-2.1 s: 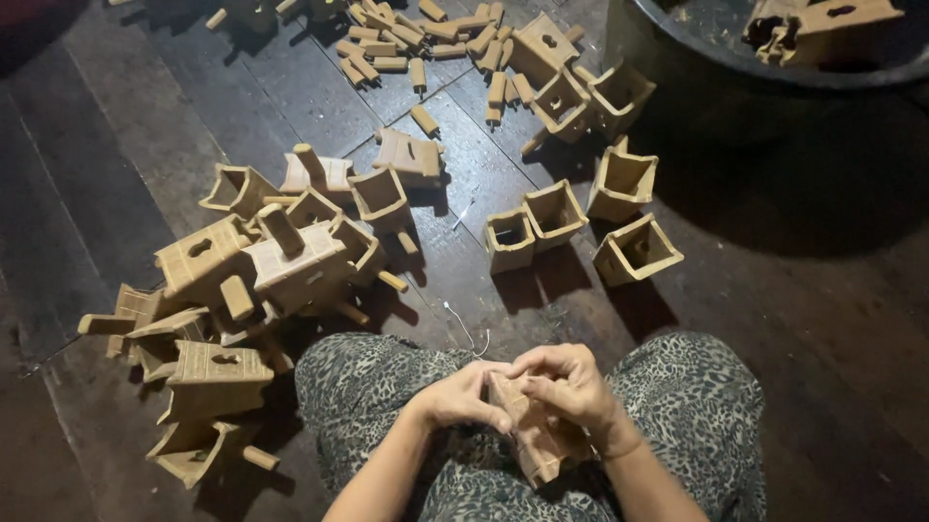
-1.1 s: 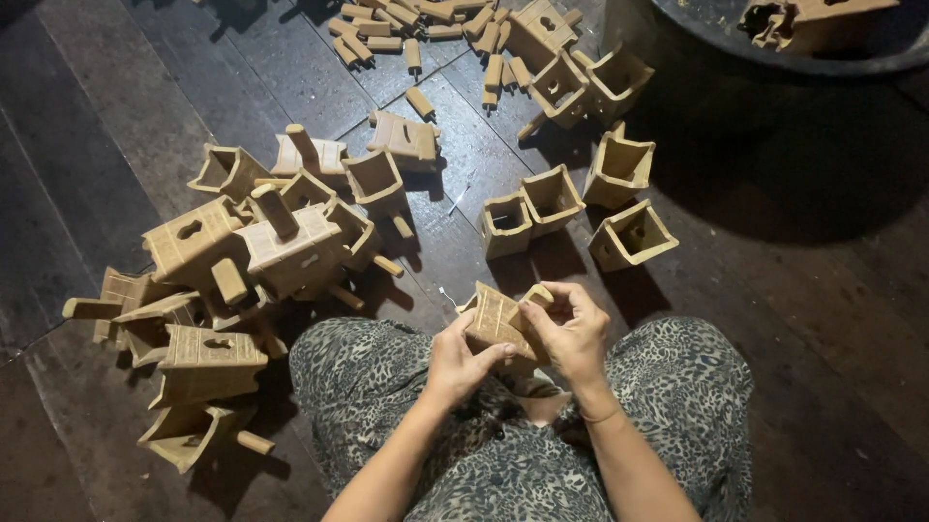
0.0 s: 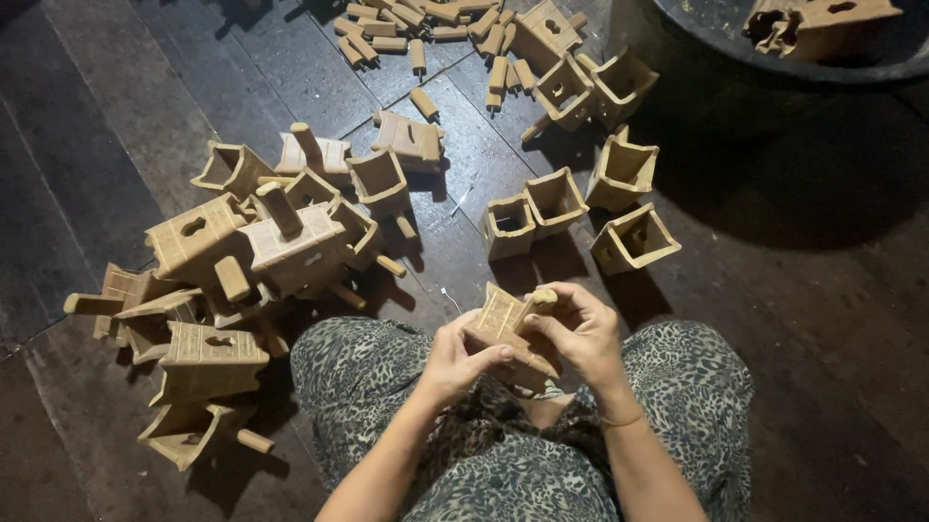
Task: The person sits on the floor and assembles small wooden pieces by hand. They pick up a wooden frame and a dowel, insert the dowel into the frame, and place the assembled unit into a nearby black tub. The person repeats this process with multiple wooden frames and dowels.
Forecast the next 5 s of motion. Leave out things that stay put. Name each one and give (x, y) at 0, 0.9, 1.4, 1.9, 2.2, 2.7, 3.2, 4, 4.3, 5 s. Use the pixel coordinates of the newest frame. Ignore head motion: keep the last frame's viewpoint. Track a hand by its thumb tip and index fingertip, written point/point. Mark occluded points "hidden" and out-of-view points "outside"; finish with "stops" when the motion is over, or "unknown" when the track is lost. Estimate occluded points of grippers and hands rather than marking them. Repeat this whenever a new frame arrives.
wooden frame with peg handle: (508, 338) (518, 353) (504, 332) (463, 317) (468, 316) (506, 382) (513, 338) (444, 266) (340, 152) (308, 142)
left hand: (522, 353)/(511, 315) (518, 332)/(508, 332) (516, 346)/(497, 312) (490, 347)/(481, 316) (484, 348)/(484, 322) (488, 329)/(491, 337) (497, 293)/(501, 312) (439, 264)/(427, 264) (353, 164)/(337, 161) (324, 150)/(314, 141)
right hand: (528, 315)/(540, 286) (537, 286)/(541, 279) (540, 290)/(546, 262) (504, 341)/(510, 323) (499, 348)/(509, 332) (502, 334)/(484, 320) (548, 281)/(527, 298) (558, 289)/(553, 285) (527, 308)/(524, 302) (521, 316)/(518, 310)

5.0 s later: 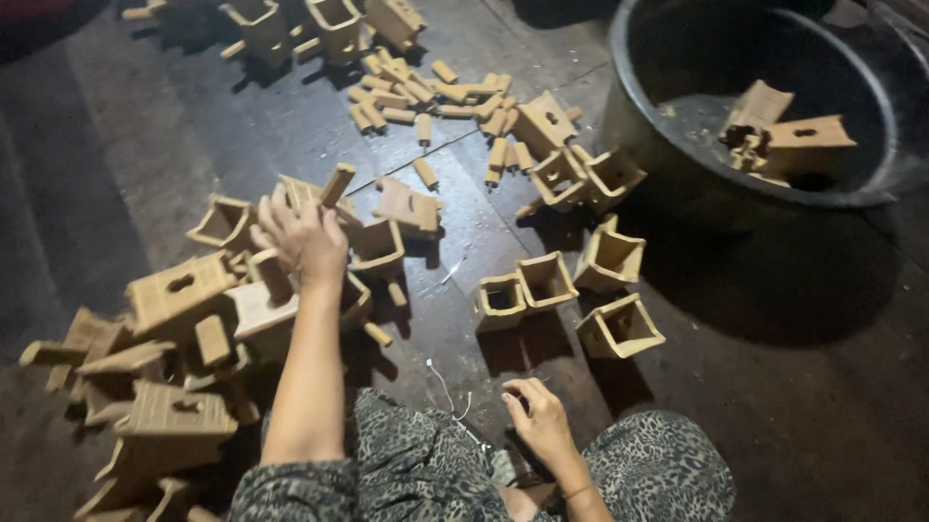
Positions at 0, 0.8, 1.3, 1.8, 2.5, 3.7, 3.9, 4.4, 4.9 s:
black plastic tub: (755, 109) (755, 109) (775, 113) (783, 124) (776, 97) stops
wooden dowel with screw: (496, 152) (496, 152) (496, 152) (496, 152) (496, 152) (543, 128) (539, 140) (558, 147) (558, 147)
wooden dowel with screw: hidden (526, 154) (526, 154) (526, 154) (526, 154) (539, 166) (524, 195) (524, 195) (507, 210)
wooden dowel with screw: hidden (494, 174) (494, 174) (494, 174) (494, 174) (494, 174) (494, 174) (494, 174) (489, 239)
wooden dowel with screw: hidden (514, 152) (514, 152) (514, 152) (514, 152) hidden hidden (463, 221) hidden
left hand: (328, 216)/(318, 207) (460, 344)/(457, 329) (476, 363)/(464, 337) (478, 363)/(467, 337) (452, 276)/(464, 270) (497, 188)/(499, 183) (486, 214)/(490, 202) (463, 231)/(465, 221) (491, 206)/(467, 208)
right hand: (507, 396)/(505, 388) (630, 333)/(627, 320) (778, 202)/(826, 178) (746, 207)/(797, 202) (685, 373)/(702, 366) (672, 349)/(680, 348) (670, 353)/(676, 351) (665, 350)/(669, 349) (666, 350)/(668, 351)

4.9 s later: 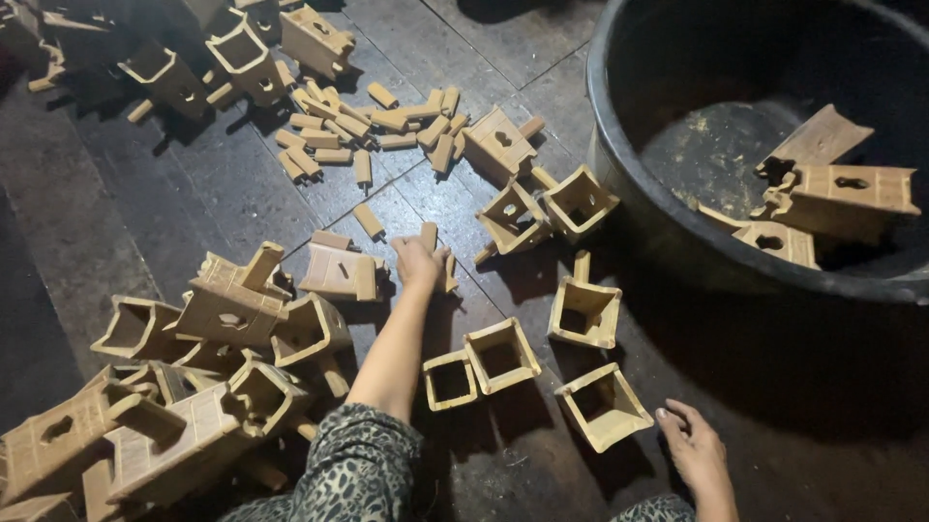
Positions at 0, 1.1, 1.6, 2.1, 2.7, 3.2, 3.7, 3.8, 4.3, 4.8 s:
small hollow wooden frame: (450, 381) (450, 381) (450, 381) (450, 381) (450, 381) (450, 381) (450, 381) (450, 381) (446, 370) (428, 390)
wooden dowel with screw: (428, 236) (428, 236) (428, 236) (431, 272) (410, 302) (479, 173) outside outside outside outside
wooden dowel with screw: (449, 267) (490, 490) (488, 499) stops
wooden dowel with screw: (449, 284) (453, 481) (438, 478) stops
left hand: (449, 245)/(423, 248) (475, 498)/(473, 476) (435, 295)/(428, 287) (431, 291)/(434, 269) (417, 290)/(415, 289) (450, 283)/(456, 267) (489, 459)/(495, 409) (472, 448)/(476, 402) (474, 411)/(476, 381) (417, 421)/(407, 403)
right hand: (660, 411)/(665, 405) (654, 418)/(655, 406) (651, 413)/(655, 405) (649, 415)/(654, 407) (648, 417)/(651, 408) (685, 400)/(691, 387) (535, 465)/(526, 431) (545, 481)/(535, 435) outside/(534, 470) outside/(527, 471)

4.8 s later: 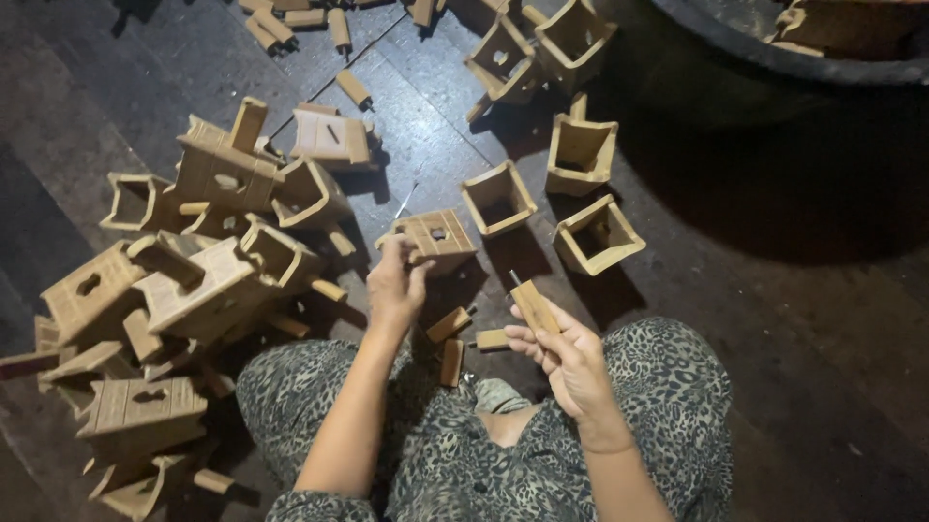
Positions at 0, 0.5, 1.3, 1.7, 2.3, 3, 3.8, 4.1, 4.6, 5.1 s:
small hollow wooden frame: (433, 239) (423, 272) (409, 292) (438, 299) (405, 285) (404, 312) (411, 310) stops
wooden dowel with screw: (536, 310) (523, 277) (512, 296) (508, 295) (502, 301) (480, 313) (457, 335) stops
left hand: (425, 267)/(414, 249) (418, 300)/(394, 289) (405, 326)/(379, 313) (446, 303)/(450, 279) (396, 295)/(392, 300) (402, 314)/(400, 317) (409, 322)/(410, 319) (414, 322)/(415, 317) (419, 323)/(419, 320) (424, 322)/(420, 333)
right hand: (536, 331)/(530, 295) (527, 302)/(529, 274) (512, 306)/(518, 284) (511, 301)/(507, 279) (503, 327)/(504, 276) (497, 327)/(479, 293) (451, 348)/(448, 321) (451, 353)/(455, 320) (455, 349)/(459, 325) (457, 336)/(453, 348)

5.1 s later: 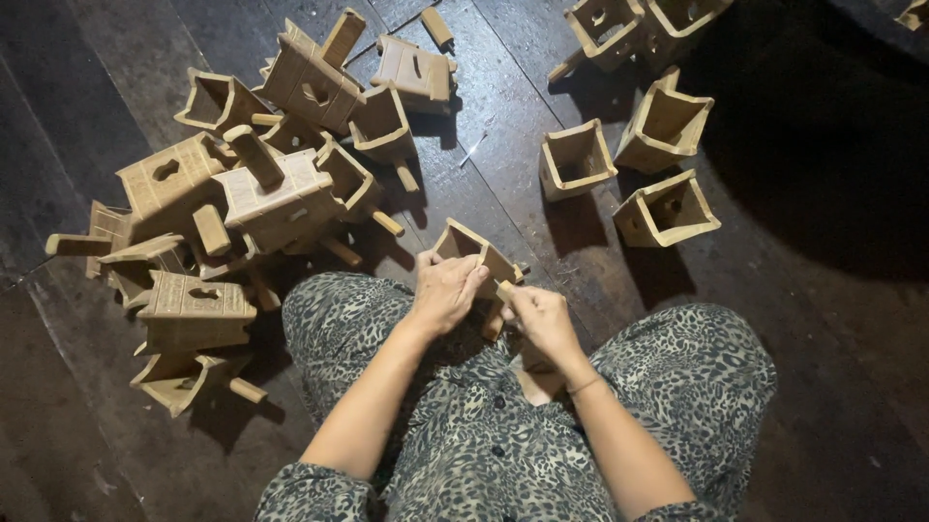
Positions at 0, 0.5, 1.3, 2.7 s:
wooden dowel with screw: (507, 293) (515, 297) (518, 301) (520, 309)
left hand: (485, 269)/(476, 281) (494, 266)/(486, 277) (501, 272)/(492, 279) (504, 272)/(493, 278)
right hand: (510, 291)/(502, 302) (505, 310)/(519, 277) (506, 313)/(522, 285) (518, 290)/(516, 295)

